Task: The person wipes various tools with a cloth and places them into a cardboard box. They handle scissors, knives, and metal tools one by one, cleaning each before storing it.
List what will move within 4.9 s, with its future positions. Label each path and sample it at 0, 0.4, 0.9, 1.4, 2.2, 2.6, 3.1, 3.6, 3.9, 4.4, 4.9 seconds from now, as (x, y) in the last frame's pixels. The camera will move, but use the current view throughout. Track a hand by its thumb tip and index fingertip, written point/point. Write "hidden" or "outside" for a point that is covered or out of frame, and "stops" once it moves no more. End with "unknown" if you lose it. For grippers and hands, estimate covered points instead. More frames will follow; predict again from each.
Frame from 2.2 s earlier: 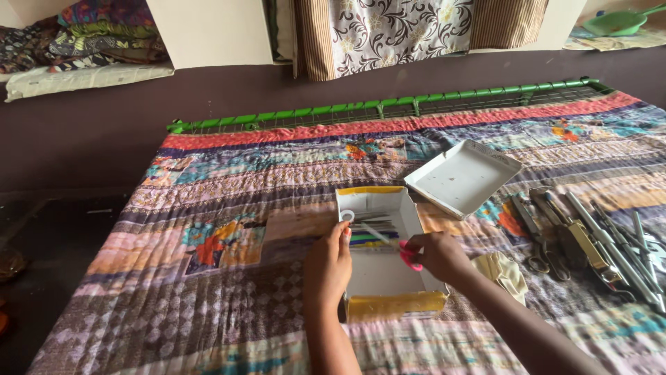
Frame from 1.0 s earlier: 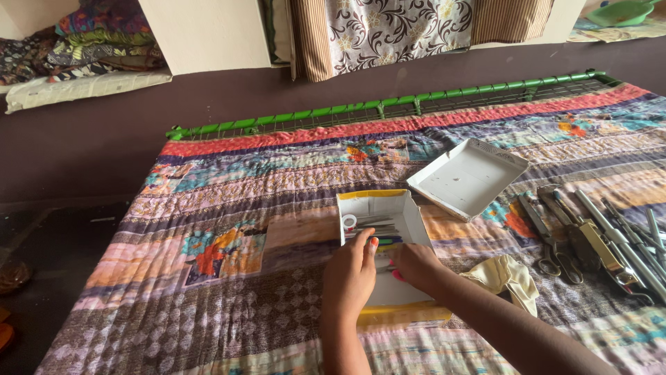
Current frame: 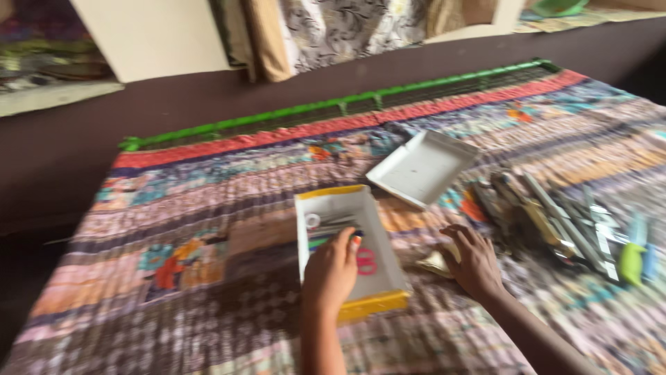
cream cloth: (439, 261) (474, 264) (496, 265) (491, 265) (505, 270) (497, 280) (487, 291) (503, 243) (477, 272) (464, 255) (508, 231)
green-handled knife: (634, 248) (634, 248) (658, 244) (650, 246) (484, 214) (464, 233) (439, 237) (434, 226) (445, 227) (441, 229) (480, 234)
blue-handled knife: (651, 250) (651, 250) outside outside (471, 219) (474, 231) (451, 232) stops
left hand: (357, 237)/(352, 229) (454, 266)/(454, 248) (502, 321)/(493, 277) (498, 321)/(489, 277) (487, 284)/(479, 268) (461, 274)/(449, 253) (445, 264)/(428, 246) (429, 249)/(426, 240) (423, 252)/(433, 248) (413, 250)/(428, 242) (463, 260)/(456, 260)
right hand: (439, 248)/(443, 231) (462, 271)/(464, 254) (628, 253)/(650, 246) (628, 269)/outside (465, 242)/(466, 235) (464, 286)/(465, 256) (463, 281)/(464, 272) (497, 246)/(500, 221) (452, 260)/(442, 243) (441, 273)/(436, 254) (483, 240)/(478, 226)

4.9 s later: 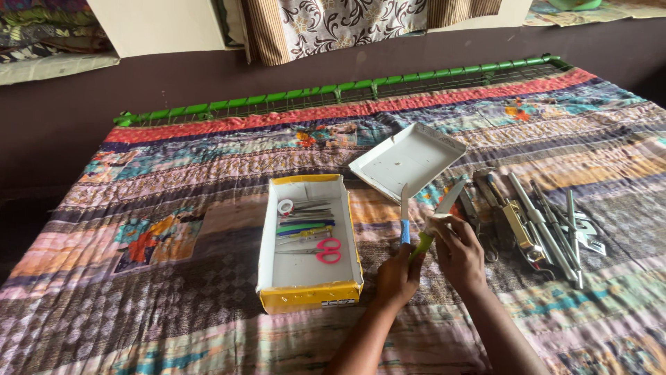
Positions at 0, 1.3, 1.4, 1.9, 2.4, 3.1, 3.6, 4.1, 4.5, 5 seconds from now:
cream cloth: (439, 224) (443, 228) (437, 227) (455, 241) (429, 239) (411, 241) (428, 228) (429, 229) (455, 211) (430, 231)
green-handled knife: (432, 227) (429, 229) (426, 232) (427, 231) (413, 230) (415, 228) (424, 235) (427, 236) (433, 243) (430, 235)
left hand: (421, 252)/(416, 252) (415, 253)/(414, 256) (413, 252)/(411, 255) (424, 255)/(411, 249) (412, 246)/(413, 245) (403, 239)/(416, 248) (411, 249)/(418, 260) (413, 250)/(417, 262) (417, 253)/(418, 265) (415, 251)/(420, 254)
right hand: (438, 233)/(433, 219) (444, 234)/(432, 228) (438, 242)/(425, 233) (461, 230)/(451, 223) (434, 233)/(430, 220) (409, 253)/(401, 245) (425, 245)/(417, 230) (430, 245)/(419, 234) (451, 233)/(440, 221) (431, 248)/(421, 233)

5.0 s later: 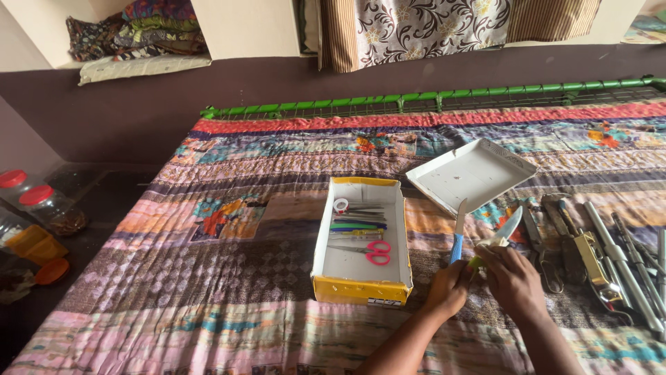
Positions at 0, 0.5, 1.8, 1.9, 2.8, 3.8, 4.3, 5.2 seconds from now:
cream cloth: (490, 247) (566, 240) (493, 244) (494, 245) (566, 236) (458, 287) (481, 271) (483, 243)
green-handled knife: (488, 252) (505, 270) (483, 247) (479, 246) (511, 269) (463, 244) (462, 235) (474, 250)
left hand: (470, 266)/(474, 270) (483, 279)/(483, 284) (464, 261)/(470, 271) (462, 259)/(469, 270) (484, 276)/(483, 287) (429, 254)/(457, 247) (445, 252)/(462, 253) (472, 273)/(470, 253)
right hand: (489, 264)/(480, 248) (555, 253)/(546, 232) (490, 261)/(481, 246) (491, 262)/(482, 248) (551, 252)/(547, 240) (454, 288)/(448, 278) (474, 266)/(467, 252) (478, 266)/(470, 251)

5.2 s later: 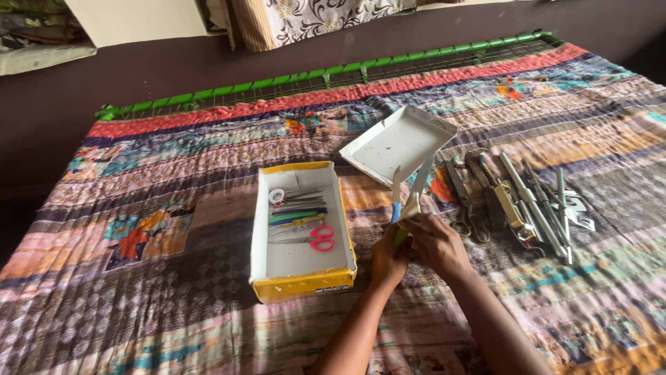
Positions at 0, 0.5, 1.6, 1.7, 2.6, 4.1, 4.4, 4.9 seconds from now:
cream cloth: (412, 211) (459, 198) (425, 271) (425, 271) (425, 271) (422, 268) (439, 275) (434, 258)
green-handled knife: (407, 219) (429, 222) (399, 203) (402, 209) (321, 218) hidden (334, 229) (334, 229)
left hand: (408, 241)/(404, 222) (422, 245)/(418, 228) (398, 229)/(393, 218) (396, 233)/(389, 220) (284, 213)/(287, 209) (334, 206)/(339, 196) (411, 241)/(417, 228) (398, 257)/(395, 228)
right hand: (411, 234)/(402, 222) (458, 207)/(450, 196) (406, 222)/(399, 214) (402, 224)/(396, 217) (324, 211)/(328, 207) (395, 238)/(414, 214) (413, 260)/(416, 236) (435, 240)/(422, 226)

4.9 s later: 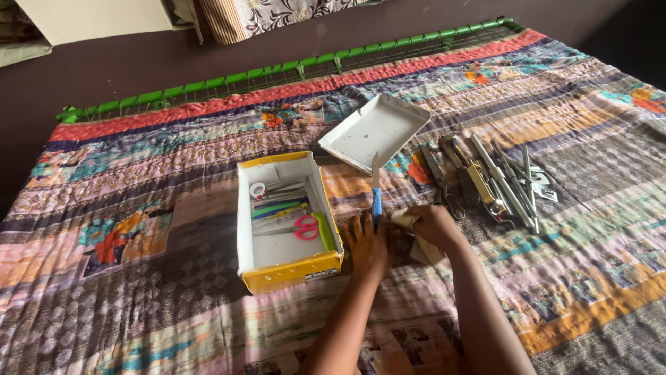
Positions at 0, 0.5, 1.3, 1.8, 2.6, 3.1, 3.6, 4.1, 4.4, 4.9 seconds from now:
cream cloth: (418, 237) (397, 203) (440, 190) (407, 189) (383, 200) (412, 187) (442, 181) (473, 177) (439, 189) (398, 241)
blue-handled knife: (377, 189) (387, 192) (424, 201) (401, 197) (379, 185) (404, 191) (423, 203) (425, 203) (418, 183) (398, 165)
left hand: (384, 240)/(379, 212) (385, 224)/(381, 207) (408, 223)/(407, 215) (395, 211)/(399, 206) (369, 202)/(385, 203) (388, 205)/(392, 207) (404, 213)/(405, 234) (405, 211)/(402, 239) (405, 196)/(409, 220) (393, 183)/(387, 194)
right hand: (418, 221)/(405, 209) (403, 218)/(395, 194) (449, 190)/(444, 174) (419, 203)/(407, 188) (392, 214)/(382, 193) (417, 195)/(413, 180) (446, 188)/(444, 171) (472, 187)/(480, 178) (437, 193)/(446, 182) (394, 198)/(390, 188)

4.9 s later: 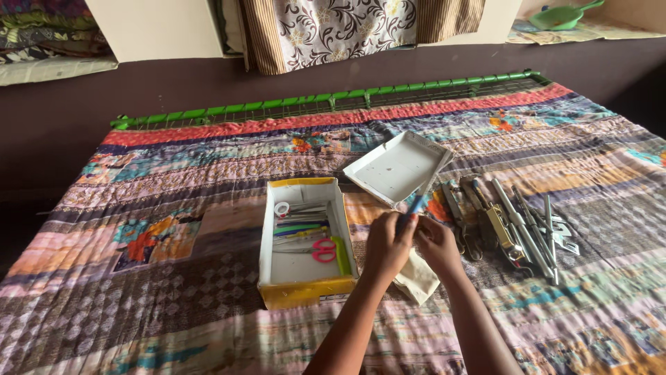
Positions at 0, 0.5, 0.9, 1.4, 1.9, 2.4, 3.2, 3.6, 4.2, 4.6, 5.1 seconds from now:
cream cloth: (417, 277) (417, 277) (417, 277) (417, 277) (417, 277) (417, 277) (417, 277) (421, 280) (442, 275) (482, 297) (492, 308)
blue-handled knife: (420, 198) (364, 218) (325, 218) (326, 238) (335, 242) (341, 252) (342, 247) stops
left hand: (414, 214)/(407, 225) (351, 241)/(348, 235) (326, 243)/(329, 241) (331, 252)/(320, 246) (343, 250)/(328, 246) (344, 245)/(340, 249) (344, 233)/(331, 246) (395, 247)/(385, 254) (426, 276)/(420, 263) (450, 300)/(449, 279) (468, 328)/(467, 306)
right hand: (413, 229)/(410, 219) (363, 234)/(357, 232) (349, 218)/(349, 209) (357, 230)/(358, 221) (357, 230)/(357, 219) (351, 233)/(352, 224) (355, 231)/(356, 225) (381, 253)/(381, 237) (450, 273)/(439, 271) (479, 243)/(472, 235) (529, 249)/(566, 245)

